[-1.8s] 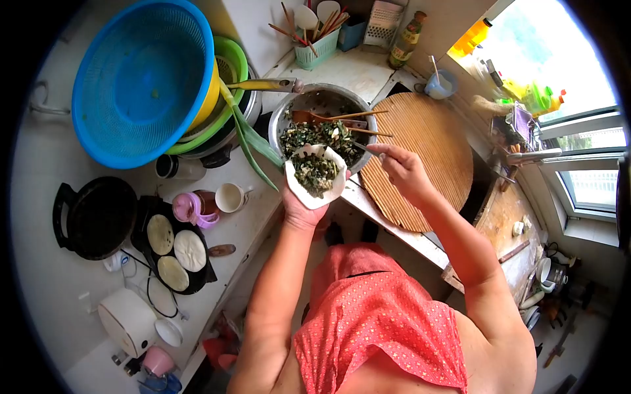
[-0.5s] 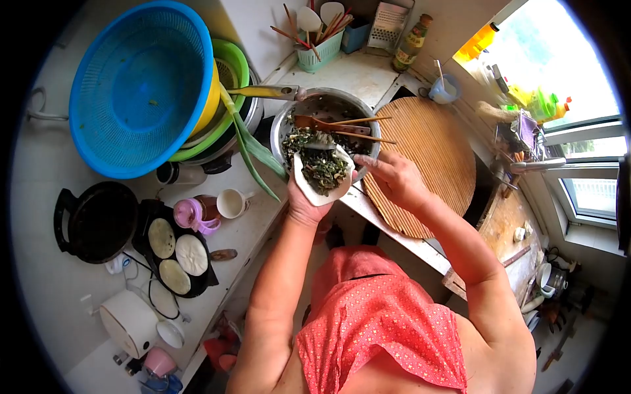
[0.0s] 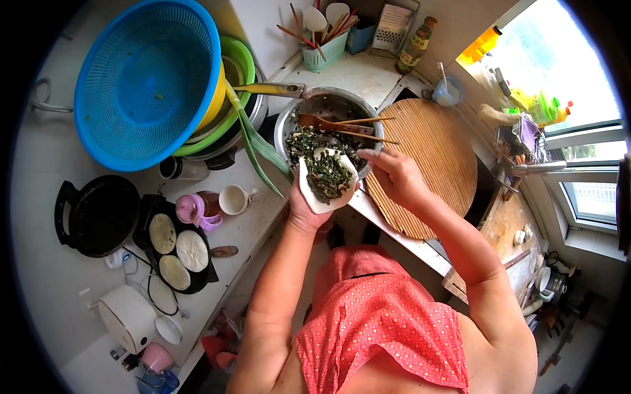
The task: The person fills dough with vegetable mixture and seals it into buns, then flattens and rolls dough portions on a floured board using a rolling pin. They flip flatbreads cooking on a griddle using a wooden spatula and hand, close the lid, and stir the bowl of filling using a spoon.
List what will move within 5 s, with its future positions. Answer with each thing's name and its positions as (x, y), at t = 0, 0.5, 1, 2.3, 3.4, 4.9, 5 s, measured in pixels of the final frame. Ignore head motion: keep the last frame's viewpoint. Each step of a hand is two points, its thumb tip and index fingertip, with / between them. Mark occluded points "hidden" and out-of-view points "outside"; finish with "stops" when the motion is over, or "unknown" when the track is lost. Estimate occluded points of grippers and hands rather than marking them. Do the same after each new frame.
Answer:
vegetable-filled dough bun: (327, 179) (328, 184) (331, 185) (319, 178) (319, 190) (354, 223) (354, 224)
small metal spoon: (349, 154) (337, 162) (349, 148) (346, 172) (361, 169) stops
left hand: (297, 160)/(330, 150) (302, 165)/(331, 154) (305, 165)/(334, 156) (296, 160)/(320, 147) (298, 170)/(316, 158) (327, 208)/(365, 196) (332, 211)/(364, 197)
right hand: (375, 163)/(363, 150) (364, 177)/(350, 167) (368, 159)/(359, 150) (391, 194)/(376, 184) (367, 183)/(362, 168) (374, 207)/(370, 198) (374, 210)/(370, 203)

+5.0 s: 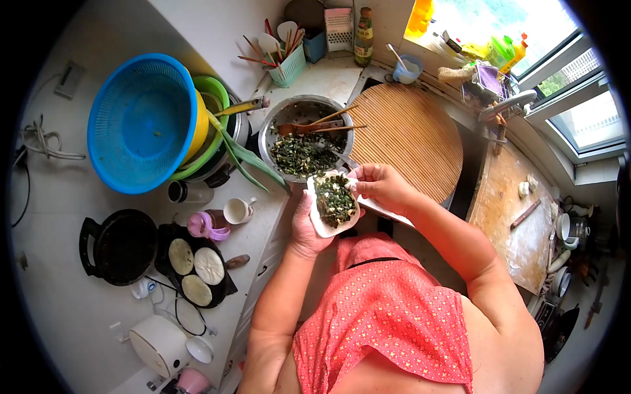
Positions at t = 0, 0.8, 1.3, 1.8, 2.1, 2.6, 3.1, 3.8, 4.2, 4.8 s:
vegetable-filled dough bun: (333, 202) (339, 209) (354, 215) (386, 218) (413, 218) (439, 222) (444, 222) (447, 232) (444, 241) (438, 213)
left hand: (305, 190)/(336, 176) (335, 211)/(340, 190) (348, 215)/(358, 194) (383, 214)/(392, 197) (411, 213)/(421, 201) (443, 219)/(447, 207) (448, 220)/(444, 201) (450, 227)/(447, 214) (447, 236)/(448, 225) (431, 209)/(431, 200)
right hand: (351, 186)/(347, 181) (354, 198)/(352, 193) (373, 203)/(370, 194) (407, 211)/(403, 204) (434, 214)/(430, 205) (454, 222)/(452, 216) (455, 219)/(454, 215) (457, 223)/(456, 216) (454, 231)/(452, 221) (454, 214)/(448, 208)

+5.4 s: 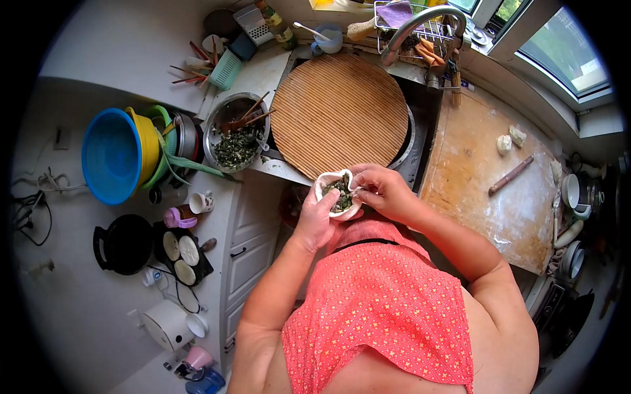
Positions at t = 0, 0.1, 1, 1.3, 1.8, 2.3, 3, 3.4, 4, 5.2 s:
vegetable-filled dough bun: (338, 194) (339, 198) (343, 212) (345, 210) (334, 186) (338, 192) (335, 179) (331, 201) (328, 225) (291, 244)
left hand: (338, 192)/(339, 177) (338, 194)/(341, 181) (327, 184)/(356, 193) (321, 178)/(357, 186) (330, 182)/(323, 164) (322, 176)/(338, 173) (307, 174)/(330, 152) (299, 189)/(328, 175) (298, 207)/(329, 201) (239, 254)/(283, 219)
right hand: (357, 195)/(354, 187) (357, 198)/(354, 190) (352, 211)/(349, 205) (356, 202)/(350, 189) (346, 189)/(344, 183) (349, 196)/(347, 188) (351, 173)/(348, 171) (348, 205)/(349, 198) (341, 230)/(343, 224) (300, 248)/(301, 237)

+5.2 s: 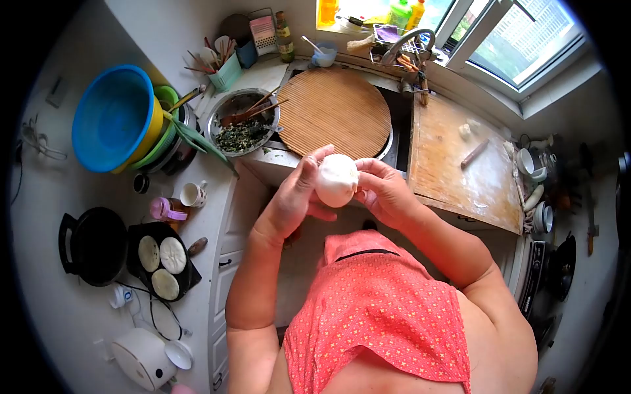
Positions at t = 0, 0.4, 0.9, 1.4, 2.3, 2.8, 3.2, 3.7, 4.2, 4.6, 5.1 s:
vegetable-filled dough bun: (336, 180) (363, 184) (419, 170) (451, 181) (467, 188) (468, 189) (469, 186) (470, 187) stops
left hand: (313, 161)/(331, 154) (344, 153)/(370, 168) (420, 139)/(419, 147) (455, 162)/(451, 173) (471, 174)/(467, 179) (470, 181)/(464, 179) (463, 187)/(459, 181) (463, 183)/(460, 178) (465, 183)/(461, 177) (464, 185)/(462, 178) (476, 207)/(480, 184)
right hand: (353, 174)/(348, 169) (378, 188)/(379, 181) (434, 171)/(430, 164) (466, 181)/(468, 178) (479, 183)/(479, 184) (481, 183)/(479, 180) (482, 176)/(482, 174) (510, 174)/(511, 169) (511, 173)/(511, 171) (486, 184)/(485, 179) (486, 193)/(486, 190)

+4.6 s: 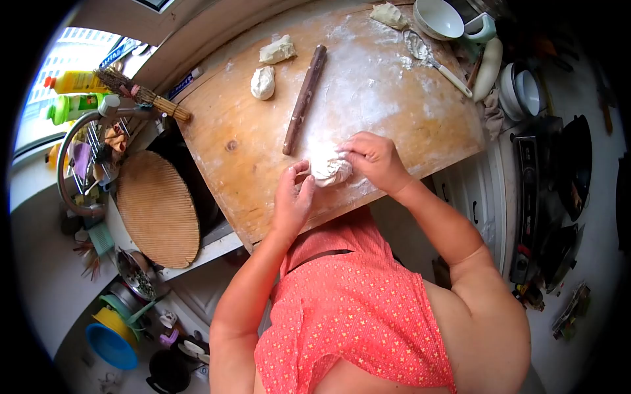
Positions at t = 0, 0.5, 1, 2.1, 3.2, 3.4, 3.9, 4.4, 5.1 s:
vegetable-filled dough bun: (330, 165) (337, 165) (330, 164) (331, 166) (163, 208) (142, 201) (143, 200) (132, 218) (132, 218)
dark wooden rolling pin: (305, 99) (305, 99) (305, 99) (305, 99) (305, 99) (305, 99) (305, 99) (309, 94) (227, 184)
left hand: (311, 179)/(306, 165) (352, 198)/(342, 153) (321, 188)/(307, 155) (327, 177)/(321, 168) (149, 219)/(147, 214) (132, 209)/(132, 210) (133, 209)/(133, 215) (213, 205)/(208, 191) (242, 190)/(245, 193)
right hand: (348, 155)/(341, 149) (366, 156)/(363, 149) (372, 153)/(369, 142) (337, 174)/(340, 147) (185, 232)/(182, 216) (218, 225)/(217, 211) (291, 186)/(300, 166) (296, 123)/(317, 83) (284, 58)/(267, 45)

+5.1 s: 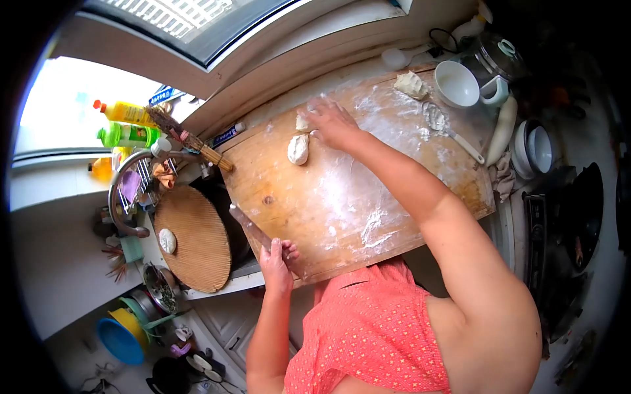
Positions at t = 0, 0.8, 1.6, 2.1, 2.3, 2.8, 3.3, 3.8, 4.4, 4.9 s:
dark wooden rolling pin: (260, 236) (266, 236) (263, 234) (266, 234) (266, 234) (267, 234) (267, 234) (267, 238) (266, 233) (272, 209)
large spoon with cream handle: (453, 135) (447, 132) (368, 101) (364, 90) stops
oblong piece of dough: (305, 121) (319, 132) (319, 132) (319, 132) (319, 132) (319, 132) (319, 132) (319, 132) (319, 132) (341, 156)
left hand: (272, 243)/(275, 245) (275, 239)/(276, 243) (276, 238)/(275, 243) (276, 237)/(274, 242) (276, 237)/(274, 242) (276, 237)/(274, 242) (275, 237)/(274, 242) (274, 237)/(274, 243) (276, 236)/(275, 243) (293, 217)/(278, 207)
right hand: (315, 128)/(301, 115) (454, 142)/(452, 133) (383, 102)/(378, 98) (406, 124)/(406, 102) (423, 130)/(439, 105) (403, 125)/(410, 99) (384, 143)/(390, 108) (377, 262)/(355, 236) (334, 178)/(323, 149) (363, 172)/(358, 153)

